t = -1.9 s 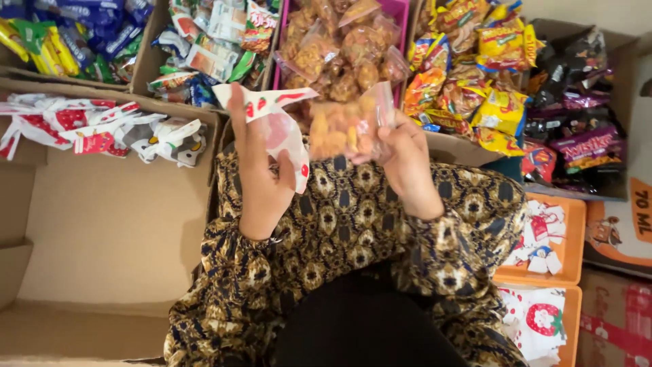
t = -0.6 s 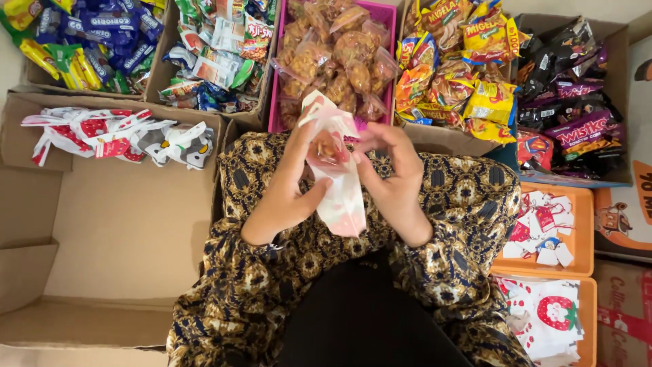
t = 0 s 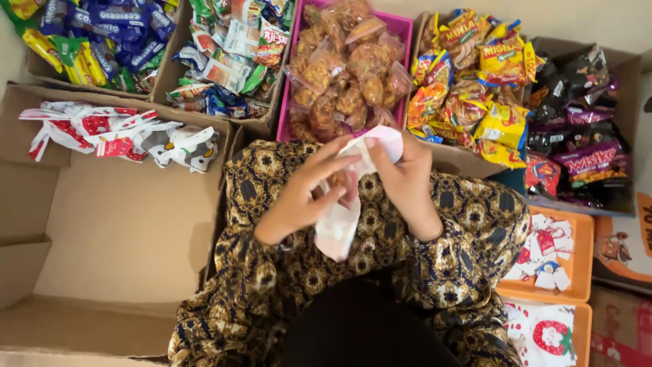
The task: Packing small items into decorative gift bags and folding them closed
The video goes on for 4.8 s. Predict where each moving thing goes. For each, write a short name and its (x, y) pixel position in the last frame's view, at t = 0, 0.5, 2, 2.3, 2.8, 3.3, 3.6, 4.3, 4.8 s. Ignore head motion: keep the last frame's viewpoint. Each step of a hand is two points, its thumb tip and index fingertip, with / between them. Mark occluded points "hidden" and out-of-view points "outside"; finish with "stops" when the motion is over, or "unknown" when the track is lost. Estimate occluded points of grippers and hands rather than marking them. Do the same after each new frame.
white strawberry-print gift bag: (344, 194) (345, 136) (359, 182) (349, 182) (313, 162) (316, 127) (318, 123) (368, 177) (390, 218)
clear packet of orange snacks: (342, 186) (342, 137) hidden hidden (293, 163) hidden hidden hidden hidden
green and white snack packet: hidden hidden (338, 173) (331, 180) (306, 165) (318, 120) (318, 116) (372, 179) (392, 208)
blue cookie packet: hidden hidden hidden hidden hidden hidden (148, 52) (332, 171) (380, 222)
left hand: (341, 184)/(352, 145) (266, 90)/(264, 88) (349, 195)/(353, 200) (335, 195)/(338, 199) (204, 142)/(214, 130) (157, 68)/(153, 70) (148, 68)/(151, 68) (306, 187)/(301, 164) (380, 224)/(382, 209)
right hand: (370, 142)/(372, 140) (392, 115)/(384, 123) (373, 165)/(360, 181) (366, 166)/(356, 180) (354, 136)/(347, 141) (349, 93)/(344, 97) (353, 88)/(346, 94) (417, 151)/(409, 153) (412, 200)/(406, 200)

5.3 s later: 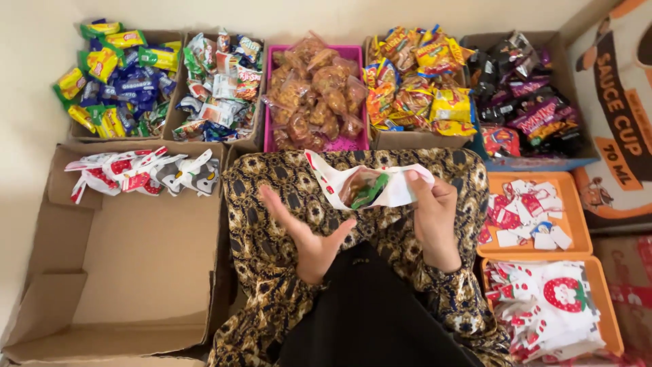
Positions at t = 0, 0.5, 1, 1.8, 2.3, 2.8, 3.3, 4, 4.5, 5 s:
white strawberry-print gift bag: (363, 187) (423, 209) (472, 231) (495, 231) (482, 230) (469, 230) (463, 226) (465, 226) (461, 224) (459, 224)
clear packet of orange snacks: (354, 188) (417, 208) hidden hidden hidden hidden hidden hidden hidden hidden
green and white snack packet: (371, 191) (430, 212) (467, 229) (506, 221) (486, 215) (477, 219) (473, 214) stops
blue cookie packet: (383, 196) (432, 216) (482, 236) (512, 233) hidden hidden hidden hidden hidden hidden
left hand: (356, 214)/(279, 189) (425, 234)/(415, 187) (437, 247)/(447, 205) (453, 243)/(469, 206) (454, 240)/(473, 214) (451, 237)/(470, 219) (448, 234)/(468, 216) (450, 233)/(469, 216) (449, 235)/(466, 217) (441, 235)/(465, 218)
right hand: (412, 174)/(406, 180) (480, 207)/(477, 220) (541, 227)/(542, 226) (512, 244)/(512, 249) (573, 235)/(558, 241) (483, 229)/(511, 221) (475, 219)/(490, 228) (503, 229)/(505, 225) (472, 231)/(481, 228) (498, 240)/(496, 243)

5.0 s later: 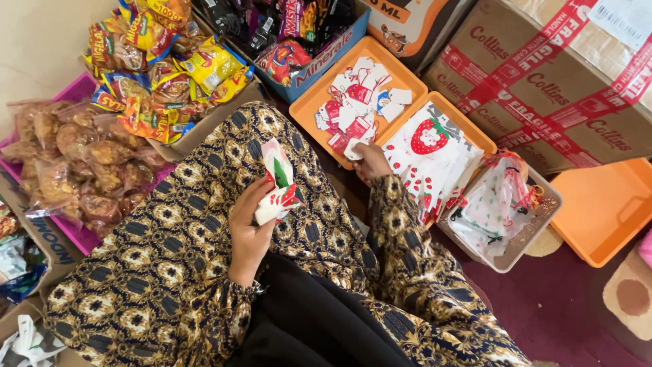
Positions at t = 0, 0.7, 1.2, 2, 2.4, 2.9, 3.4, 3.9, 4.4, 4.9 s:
white strawberry-print gift bag: (277, 191) (282, 190) (280, 192) (279, 189) (281, 187) (289, 187) (310, 193) (313, 202) (312, 204) (282, 208)
green and white snack packet: (279, 172) (284, 172) (282, 174) (280, 173) (283, 173) (290, 174) (310, 182) (311, 189) (310, 190) hidden
red and white gift tag: (354, 149) (350, 128) (343, 128) (340, 151) (327, 151) (352, 139) (353, 167) (351, 172) hidden hidden
left hand: (275, 211)/(272, 185) (279, 209)/(276, 184) (279, 211)/(275, 187) (278, 210)/(272, 186) (277, 209)/(275, 184) (280, 206)/(279, 183) (286, 211)/(299, 189) (289, 212)/(304, 191) (290, 212)/(303, 191) (298, 211)/(286, 172)
right hand: (354, 147)/(359, 147) (339, 147)/(345, 134) (345, 146)/(341, 139) (343, 143)/(344, 143) (357, 126)/(355, 120) (369, 126)/(364, 112) (357, 159)/(345, 132) (356, 162)/(342, 141) (344, 167)/(336, 144) (306, 187)/(296, 162)

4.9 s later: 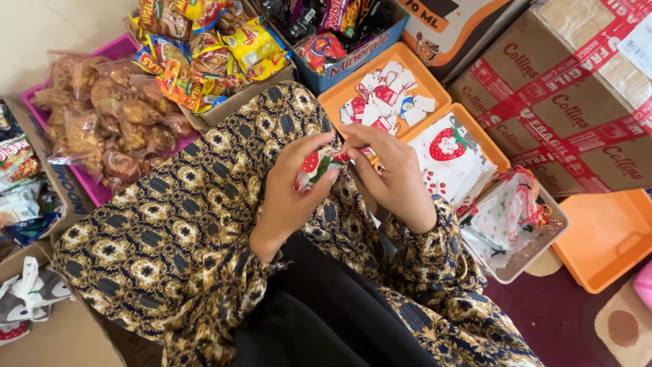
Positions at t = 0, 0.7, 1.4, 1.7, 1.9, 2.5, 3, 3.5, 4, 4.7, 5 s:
white strawberry-print gift bag: (320, 169) (325, 175) (327, 181) (324, 177) (319, 171) (317, 177) (324, 172) (315, 206) (316, 193) (303, 165) (280, 160)
red and white gift tag: hidden hidden (350, 177) hidden hidden hidden hidden (345, 212) hidden hidden hidden
left hand: (334, 175)/(329, 136) (333, 172)/(332, 165) (326, 166)/(334, 161) (328, 160)/(330, 154) (323, 167)/(305, 138) (299, 176)/(310, 175) (329, 177)/(334, 170) (317, 170)/(325, 165) (308, 174)/(318, 162) (249, 157)/(256, 150) (220, 155)/(230, 148)
right hand: (346, 152)/(342, 126) (345, 151)/(347, 120) (347, 181)/(338, 163) (331, 170)/(327, 146) (329, 162)/(329, 139) (326, 160)/(322, 138) (310, 190)/(311, 151) (334, 171)/(330, 144) (325, 171)/(318, 168) (370, 159)/(361, 150) (343, 157)/(334, 152)

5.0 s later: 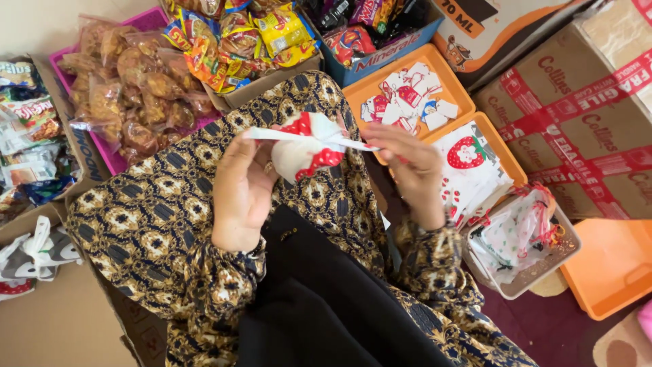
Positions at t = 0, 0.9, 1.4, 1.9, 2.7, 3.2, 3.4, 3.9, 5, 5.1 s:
white strawberry-print gift bag: (307, 149) (65, 252) (70, 233) (58, 235) stops
red and white gift tag: hidden (38, 229) (86, 229) (70, 231) (61, 231) stops
white strawberry-print gift bag: (461, 161) (461, 161) (461, 161) (461, 161) (461, 161) (461, 161) (475, 152) (461, 148) (162, 146) (131, 140)
left hand: (248, 137)/(259, 131) (40, 260)/(9, 272) (64, 232)/(45, 236) (68, 237)/(33, 239) (131, 184)/(118, 184) (127, 182)/(113, 181) (125, 181)/(108, 185) (124, 184)/(104, 183) (215, 161)/(190, 138) (192, 157)/(162, 134)
right hand: (371, 152)/(362, 147) (281, 111)/(272, 109) (294, 101)/(293, 102) (293, 103)/(293, 95) (431, 153)/(443, 144) (445, 174)/(462, 171) (446, 166)/(440, 171) (453, 152)/(447, 153) (226, 157)/(215, 131) (213, 149)/(196, 130)

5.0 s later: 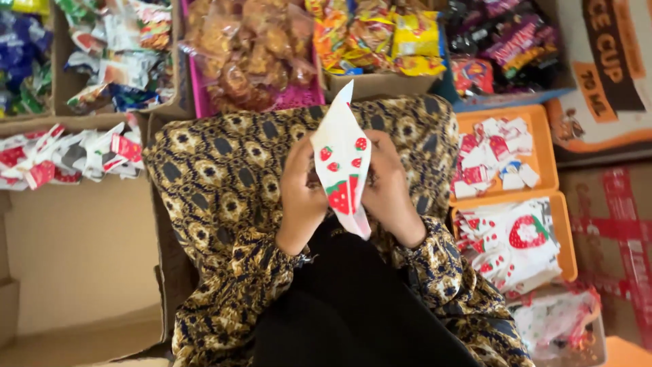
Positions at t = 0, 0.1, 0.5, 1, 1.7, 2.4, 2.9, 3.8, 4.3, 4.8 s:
white strawberry-print gift bag: (342, 163) (322, 149) (263, 158) (169, 119) (181, 93) (264, 113) (262, 115) (262, 133) (262, 77) (250, 84)
clear packet of orange snacks: hidden hidden hidden hidden (280, 77) (265, 113) (269, 113) (263, 125) (267, 92) (258, 96)
left hand: (344, 172)/(328, 139) (326, 161)/(304, 125) (243, 165)/(243, 116) (174, 155)/(148, 112) (196, 134)/(162, 83) (265, 137)/(250, 72) (268, 134)/(255, 66) (262, 126)/(265, 95) (151, 65)/(115, 47) (135, 71)/(110, 54)
right hand: (348, 168)/(352, 140) (339, 155)/(334, 131) (296, 140)/(276, 118) (278, 103)/(280, 93) (290, 76)/(298, 74) (276, 129)/(261, 113) (300, 142)/(268, 121) (300, 92)/(294, 96) (292, 77)/(286, 82) (292, 77)/(285, 81)

